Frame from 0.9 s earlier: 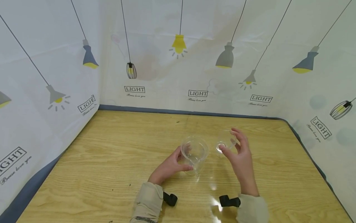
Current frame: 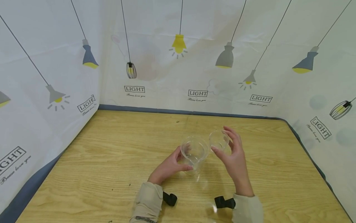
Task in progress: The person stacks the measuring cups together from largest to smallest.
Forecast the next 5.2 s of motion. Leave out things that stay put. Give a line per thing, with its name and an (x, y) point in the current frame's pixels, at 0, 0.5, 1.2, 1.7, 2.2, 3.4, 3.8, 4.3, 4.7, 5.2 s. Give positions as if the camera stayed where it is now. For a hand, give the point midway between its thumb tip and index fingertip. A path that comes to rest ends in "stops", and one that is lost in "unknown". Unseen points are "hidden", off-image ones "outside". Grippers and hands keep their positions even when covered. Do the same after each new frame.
medium clear plastic measuring cup: (219, 143) (217, 143) (212, 143) (210, 143) (204, 145) (200, 147) (199, 147) (198, 149) stops
right hand: (215, 137) (214, 137) (209, 139) (207, 139) (202, 141) (198, 143) (197, 143) (197, 145) stops

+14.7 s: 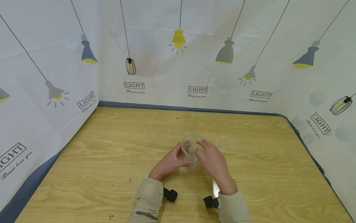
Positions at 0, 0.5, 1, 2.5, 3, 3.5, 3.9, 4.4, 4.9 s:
right hand: (196, 143) (195, 142) (195, 141) (200, 137) (201, 138) stops

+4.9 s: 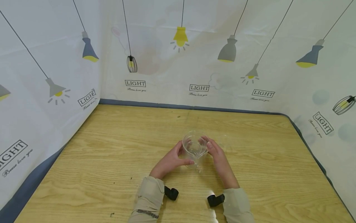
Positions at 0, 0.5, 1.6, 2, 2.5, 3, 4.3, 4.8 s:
right hand: (204, 139) (205, 139) (205, 139) (205, 139) (206, 139) (207, 140) (208, 144) (213, 146)

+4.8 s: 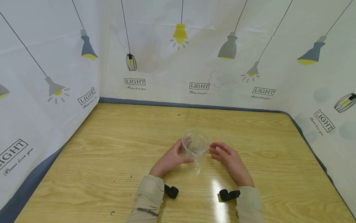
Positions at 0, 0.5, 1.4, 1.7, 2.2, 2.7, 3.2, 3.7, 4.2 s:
right hand: (213, 145) (223, 144) (231, 142) (234, 140) (233, 138) (233, 136) (233, 135) (231, 135) (228, 136)

